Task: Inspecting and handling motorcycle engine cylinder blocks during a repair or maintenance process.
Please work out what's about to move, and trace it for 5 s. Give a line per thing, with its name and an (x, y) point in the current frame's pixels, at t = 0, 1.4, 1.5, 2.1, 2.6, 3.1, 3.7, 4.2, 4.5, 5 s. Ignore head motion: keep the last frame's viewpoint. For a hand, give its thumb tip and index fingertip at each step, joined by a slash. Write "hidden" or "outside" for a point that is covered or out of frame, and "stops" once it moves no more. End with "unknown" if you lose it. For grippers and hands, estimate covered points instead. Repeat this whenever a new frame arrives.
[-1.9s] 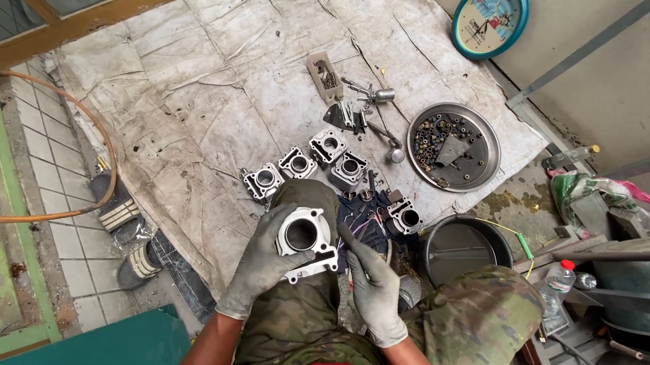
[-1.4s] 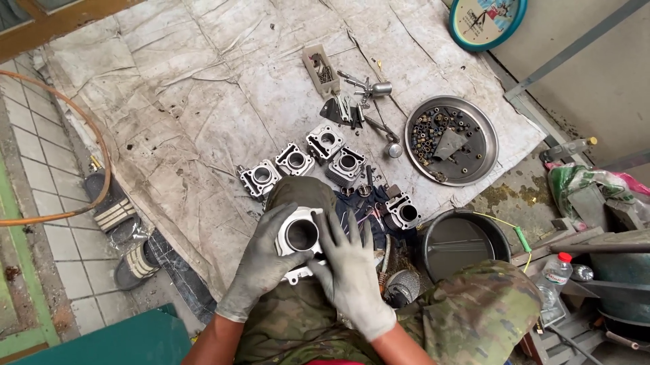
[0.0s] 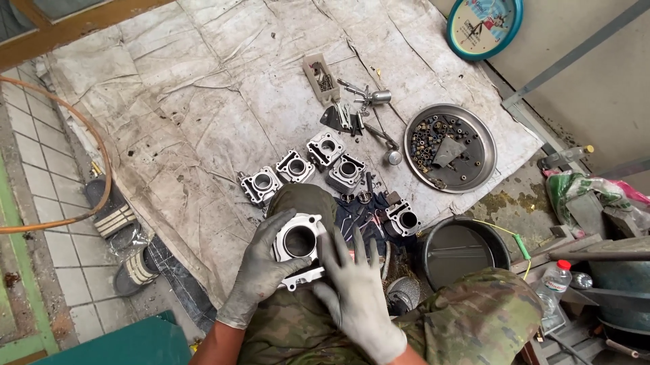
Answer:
silver engine cylinder block: (301, 248) (299, 249) (297, 248) (302, 255) (293, 241) (291, 238) (298, 237) stops
small piece of sandpaper: hidden (304, 214) (304, 214) (308, 240) (311, 262) hidden hidden hidden hidden hidden
left hand: (309, 259)/(294, 212) (309, 260)/(295, 212) (307, 262)/(278, 207) (295, 266)/(261, 229) (267, 213)/(256, 193) (272, 233)/(258, 211) (277, 225)/(270, 204) stops
right hand: (310, 282)/(318, 234) (306, 243)/(309, 207) (304, 239)/(307, 207) (323, 261)/(337, 229) (300, 279)/(317, 242) (306, 265)/(312, 224) (308, 289)/(321, 239) (302, 280)/(321, 233) (307, 280)/(321, 231) (311, 291)/(324, 243)

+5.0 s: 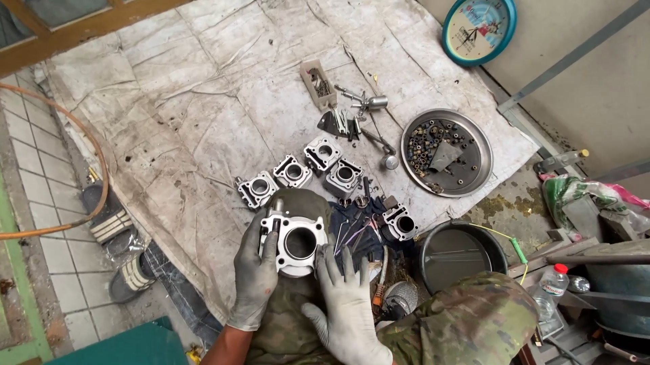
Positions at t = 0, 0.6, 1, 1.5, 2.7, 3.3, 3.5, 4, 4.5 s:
small piece of sandpaper: hidden hidden hidden hidden hidden (306, 222) (306, 219) (331, 212) (327, 247)
left hand: (272, 234)/(263, 211) (277, 234)/(267, 210) (276, 233)/(266, 211) (280, 235)/(268, 211) (279, 217)/(289, 201) (269, 231)/(272, 212) (262, 235)/(263, 216) (268, 241)/(271, 214) (269, 239)/(271, 215)
right hand: (307, 296)/(319, 247) (307, 257)/(322, 214) (307, 277)/(322, 229) (308, 270)/(324, 224) (313, 272)/(307, 223) (316, 260)/(314, 235) (322, 251)/(311, 219) (353, 224)/(342, 211) (325, 272)/(323, 244)

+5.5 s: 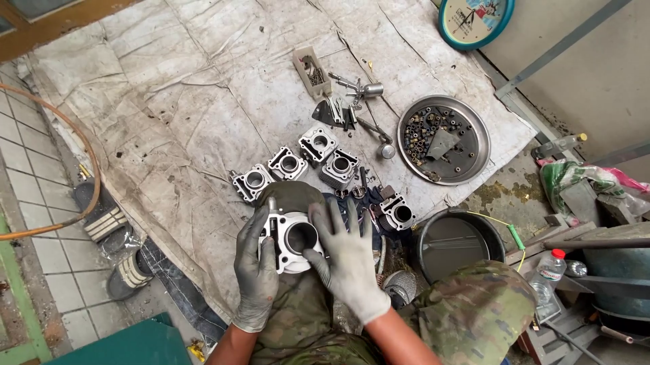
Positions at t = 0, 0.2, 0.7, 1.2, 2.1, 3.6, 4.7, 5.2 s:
small piece of sandpaper: (317, 212) (318, 237) (322, 246) (322, 242) (322, 234) (301, 207) (308, 241) (308, 242)
left hand: (264, 237)/(262, 214) (259, 236)/(259, 213) (263, 237)/(262, 215) (262, 230)/(263, 208) (261, 236)/(254, 211) (303, 262)/(290, 210) (301, 264)/(281, 210) (305, 262)/(284, 209)
right hand: (303, 258)/(313, 211) (306, 279)/(313, 231) (315, 283)/(317, 239) (311, 271)/(307, 229) (307, 273)/(313, 235) (294, 246)/(298, 205) (304, 279)/(302, 238) (306, 266)/(303, 229)

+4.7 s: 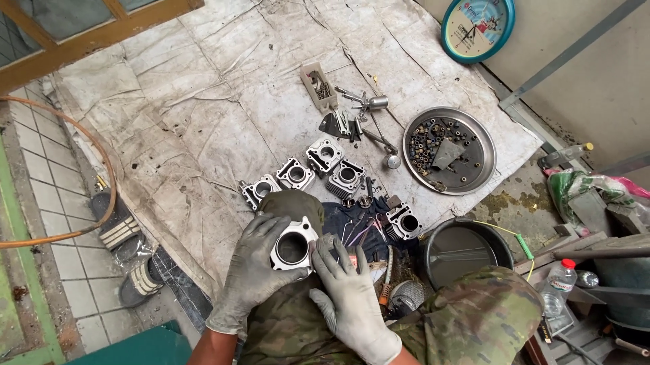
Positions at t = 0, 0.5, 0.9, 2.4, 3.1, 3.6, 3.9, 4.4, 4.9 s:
small piece of sandpaper: (315, 246) (315, 248) (315, 249) (316, 215) hidden hidden hidden (327, 250) (308, 261)
left hand: (308, 269)/(290, 217) (313, 268)/(292, 216) (310, 268)/(289, 217) (322, 287)/(275, 226) (293, 276)/(282, 213) (299, 266)/(269, 212) (302, 273)/(274, 211) (312, 279)/(272, 213) (304, 269)/(278, 216)
right hand: (311, 284)/(309, 244) (314, 271)/(311, 235) (314, 282)/(312, 241) (317, 245)/(307, 214) (292, 273)/(300, 232) (288, 262)/(293, 217) (294, 283)/(299, 241) (337, 264)/(331, 253) (304, 287)/(307, 250)

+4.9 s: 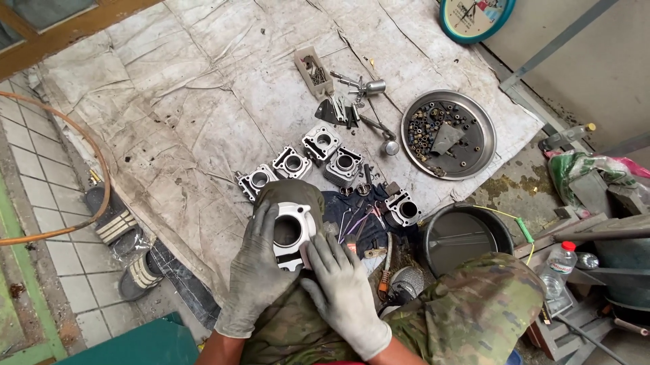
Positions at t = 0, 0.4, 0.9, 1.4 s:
silver engine cylinder block: (290, 236) (290, 237) (282, 238) (271, 244)
small piece of sandpaper: (306, 251) (304, 253) (338, 234) (340, 232)
left hand: (302, 260)/(274, 207) (298, 257)/(271, 206) (296, 266)/(260, 208) (285, 275)/(241, 215)
right hand: (302, 277)/(304, 240) (298, 280)/(301, 240) (348, 260)/(342, 241) (344, 250)/(340, 231)

